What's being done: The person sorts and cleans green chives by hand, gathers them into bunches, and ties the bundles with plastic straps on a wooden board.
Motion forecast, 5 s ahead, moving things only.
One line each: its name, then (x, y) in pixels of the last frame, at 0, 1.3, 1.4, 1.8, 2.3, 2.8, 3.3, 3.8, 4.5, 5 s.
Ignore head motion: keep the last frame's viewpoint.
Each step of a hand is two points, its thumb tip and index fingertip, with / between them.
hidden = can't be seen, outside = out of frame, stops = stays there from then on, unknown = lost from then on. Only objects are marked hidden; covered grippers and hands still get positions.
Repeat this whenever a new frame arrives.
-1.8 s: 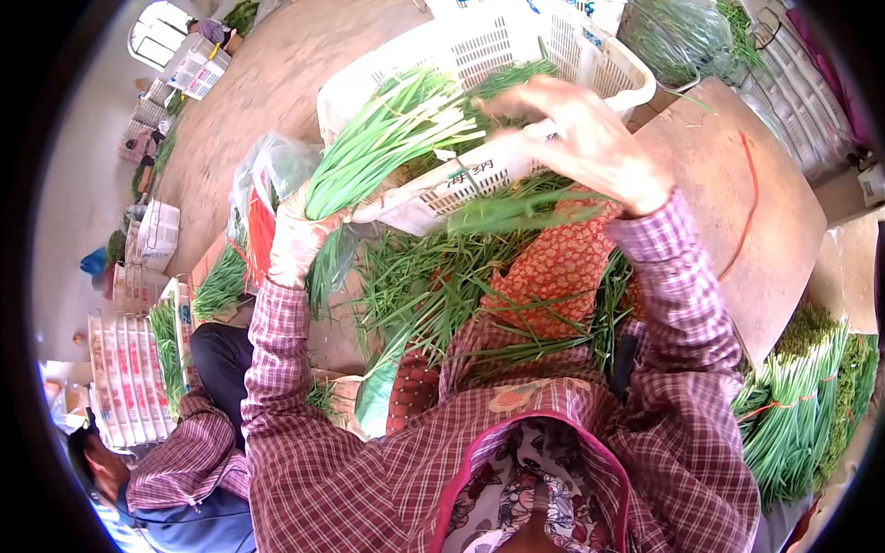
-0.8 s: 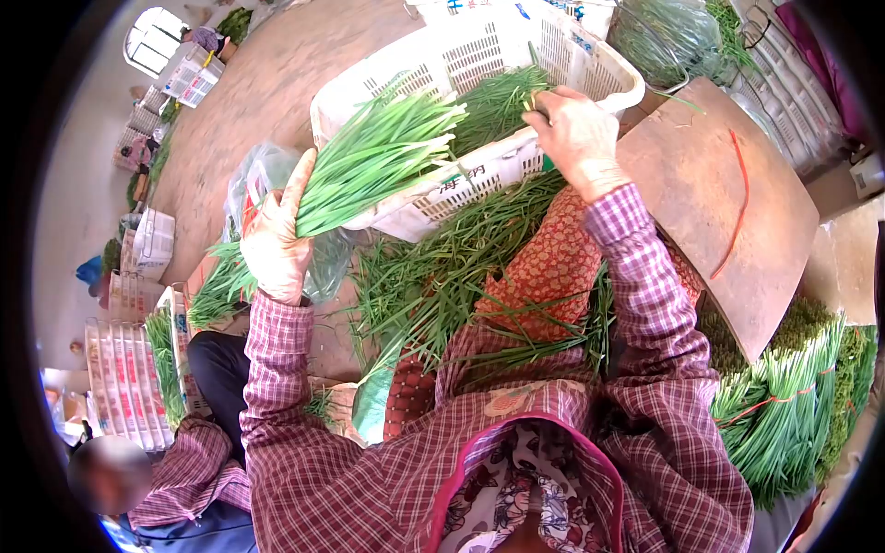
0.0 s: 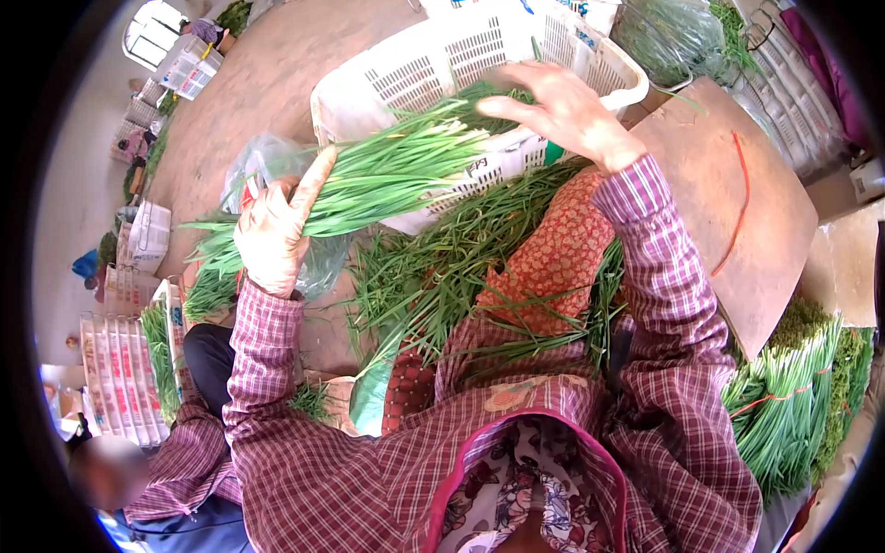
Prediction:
bunch of green chives: (359, 187) (385, 207) (381, 207) (369, 207) (391, 208) (388, 221) (384, 221) (377, 230) (371, 234) (376, 229)
left hand: (291, 208)/(333, 153) (315, 209)/(359, 171) (322, 219)/(341, 173) (365, 260)/(379, 237) (388, 258)/(401, 267) (380, 273)/(395, 277) (382, 274)/(397, 272) (376, 280)/(388, 290) (364, 291)/(389, 282) (372, 285)/(388, 293)
right hand: (489, 116)/(506, 79) (459, 120)/(450, 111) (531, 91)/(513, 82) (535, 110)/(521, 89) (433, 173)/(477, 101) (572, 94)/(568, 88) (456, 156)/(475, 131) (541, 110)/(559, 103) (512, 114)/(491, 117) (429, 185)/(436, 175)

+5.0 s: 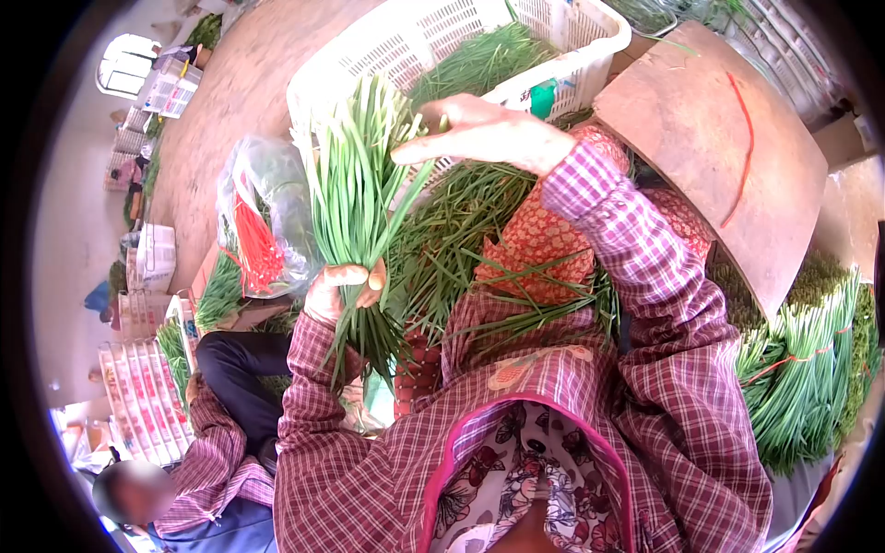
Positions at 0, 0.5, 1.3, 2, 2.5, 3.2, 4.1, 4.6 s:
bunch of green chives: (355, 214) (360, 213) (362, 211) (368, 208) (368, 198) (365, 180) (336, 160) (334, 162)
left hand: (357, 272)/(376, 277) (360, 267)/(385, 266) (370, 261)/(384, 248) (379, 251)/(390, 242) (384, 252)/(384, 231) (367, 235)/(355, 206) (287, 205)/(278, 154) (281, 205)/(280, 149)
right hand: (394, 162)/(407, 151) (430, 126)/(422, 140) (426, 114)/(435, 105) (420, 132)/(423, 112) (417, 112)/(429, 103) (403, 146)/(420, 124) (555, 38)/(547, 11) (493, 80)/(486, 73)

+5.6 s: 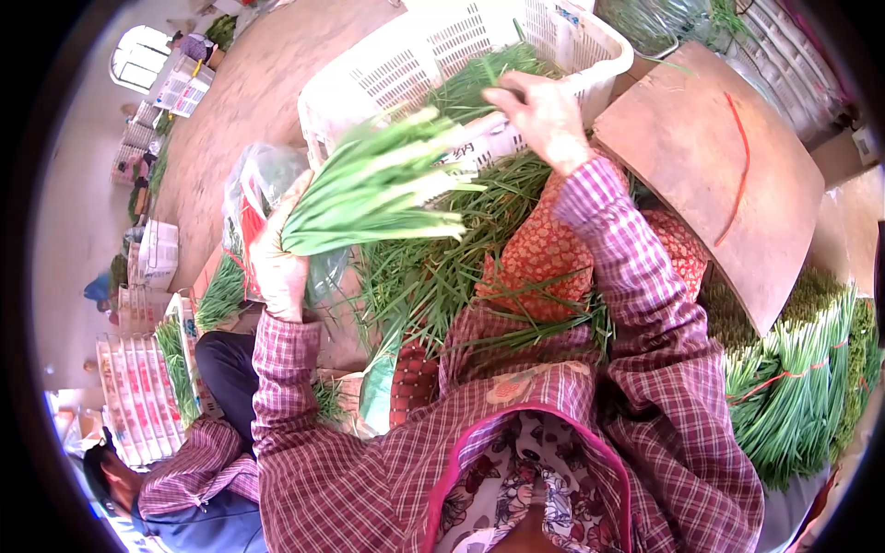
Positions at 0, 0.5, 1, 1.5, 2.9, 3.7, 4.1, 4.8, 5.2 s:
bunch of green chives: (353, 198) (342, 215) (354, 223) (358, 230) (365, 223) (349, 223) (348, 232) (352, 229) (316, 233)
left hand: (322, 226)/(302, 187) (347, 264)/(368, 271) (360, 270)/(378, 267) (365, 276)/(381, 257) (373, 268)/(389, 258) (351, 264)/(371, 274) (350, 273)/(368, 281) (360, 280)/(382, 278) (324, 277)/(340, 286)
right hand: (485, 97)/(500, 89) (522, 135)/(529, 124) (411, 120)/(422, 124) (411, 107)/(412, 97) (407, 176)/(431, 164) (425, 158)/(445, 131) (496, 93)/(493, 90) (391, 174)/(392, 167) (448, 223)/(456, 216)

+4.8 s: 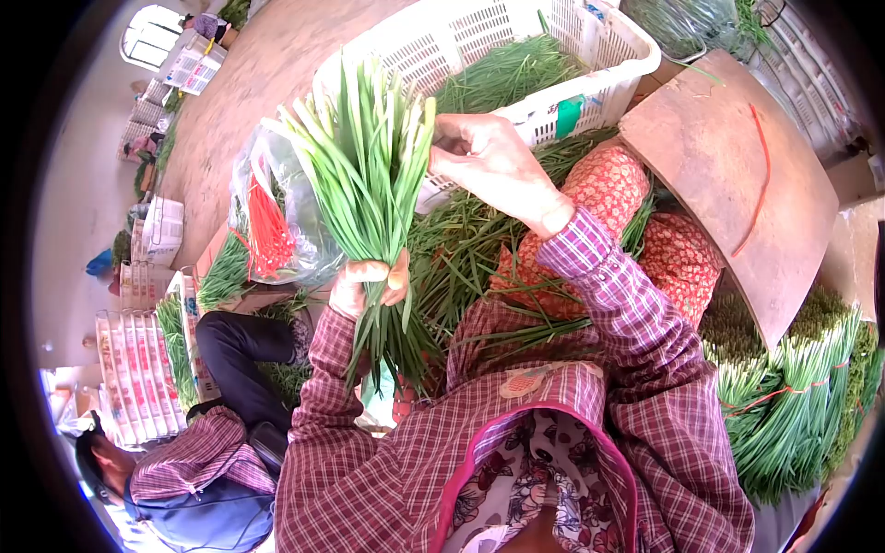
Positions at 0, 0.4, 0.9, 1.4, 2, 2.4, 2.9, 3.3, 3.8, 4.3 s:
bunch of green chives: (371, 214) (332, 217) (456, 176) (522, 226) (504, 242) (504, 241) (507, 242) (503, 238) (408, 255) (447, 251)
left hand: (377, 269)/(399, 267) (340, 264)/(354, 273) (471, 218)/(495, 215) (396, 224)/(459, 168) (451, 159)/(464, 132) (445, 152)/(459, 134) (454, 166)/(456, 146) (443, 154)/(460, 133) (318, 146)/(336, 138) (370, 138)/(393, 124)
right hand: (419, 160)/(418, 153) (474, 215)/(483, 208) (488, 98)/(450, 104) (507, 172)/(486, 145) (452, 186)/(477, 125) (454, 176)/(476, 130) (465, 150)/(480, 119) (527, 108)/(519, 110) (685, 37)/(690, 37) (435, 138)/(432, 128)

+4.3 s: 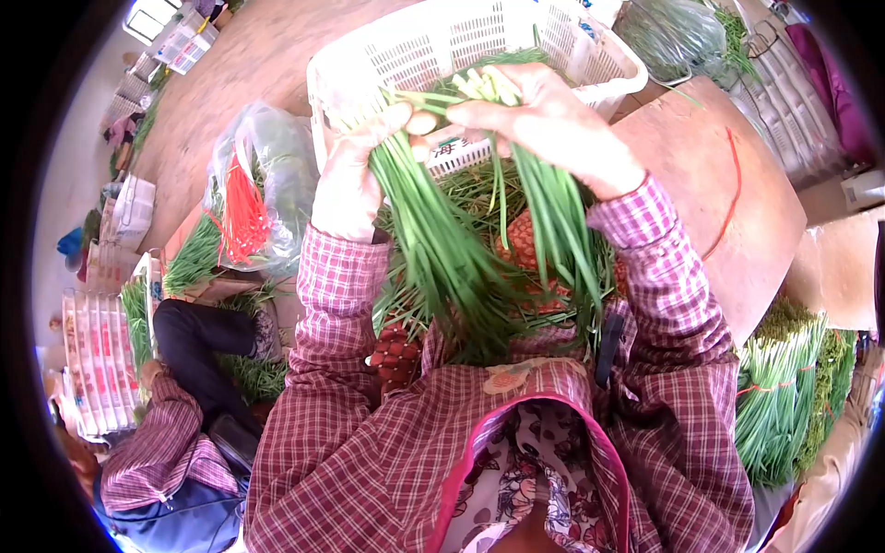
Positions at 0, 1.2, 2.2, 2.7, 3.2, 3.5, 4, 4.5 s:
bunch of green chives: (449, 228) (502, 265) (343, 121) (354, 81) (372, 66) (374, 66) (371, 82) (353, 86)
left hand: (388, 112)/(409, 104) (440, 164)/(466, 144) (229, 49)/(235, 51) (220, 58)/(223, 50) (240, 38)/(246, 30) (245, 35)/(249, 27) (235, 33)/(236, 42) (213, 42)/(209, 39)
right hand: (454, 118)/(449, 111) (426, 168)/(407, 108) (384, 110)/(375, 47) (559, 162)/(558, 158) (444, 131)/(449, 107) (433, 124)/(436, 96) (426, 160)/(433, 150) (488, 101)/(501, 86)

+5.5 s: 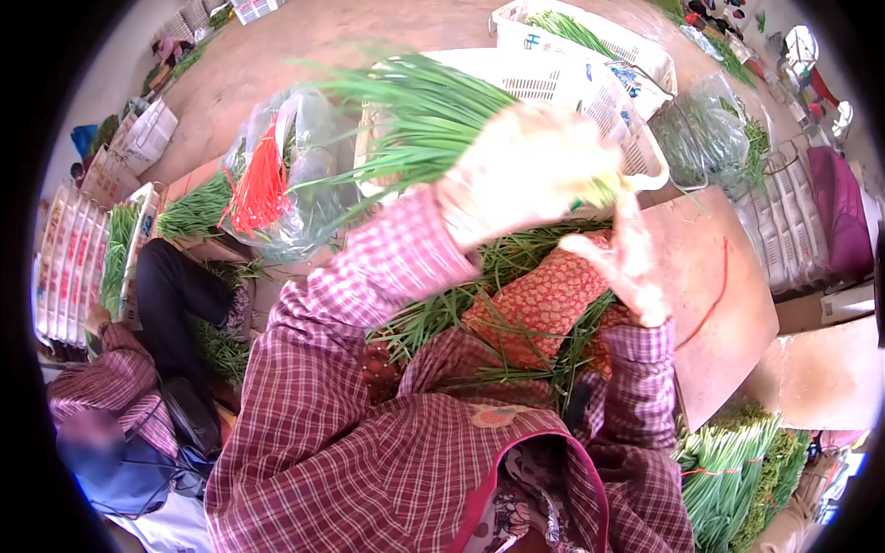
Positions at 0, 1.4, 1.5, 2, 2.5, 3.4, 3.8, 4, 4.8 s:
bunch of green chives: (449, 127) (741, 310) (739, 313) (758, 334) stops
white slotted plastic basket: (509, 124) (554, 152) (554, 152) (579, 146) (577, 143) (602, 145) (602, 146) (603, 147) (562, 159)
bunch of green chives: hidden hidden hidden hidden hidden hidden (578, 210) (581, 215) (544, 172)
left hand: (593, 183)/(603, 159) (507, 198)/(496, 183) (508, 199)/(494, 185) (530, 186)/(524, 177) (557, 151)/(549, 149) (604, 192)/(594, 170) (600, 210)/(601, 174) (600, 214)/(608, 185) (568, 148)/(539, 136)
right hand: (565, 233)/(599, 177) (728, 325)/(757, 291) (737, 320)/(768, 285) (671, 169)/(675, 151) (650, 169)/(652, 184) (652, 171)/(657, 179) (652, 174)/(658, 179) (653, 175)/(659, 179) (612, 172)/(624, 161)

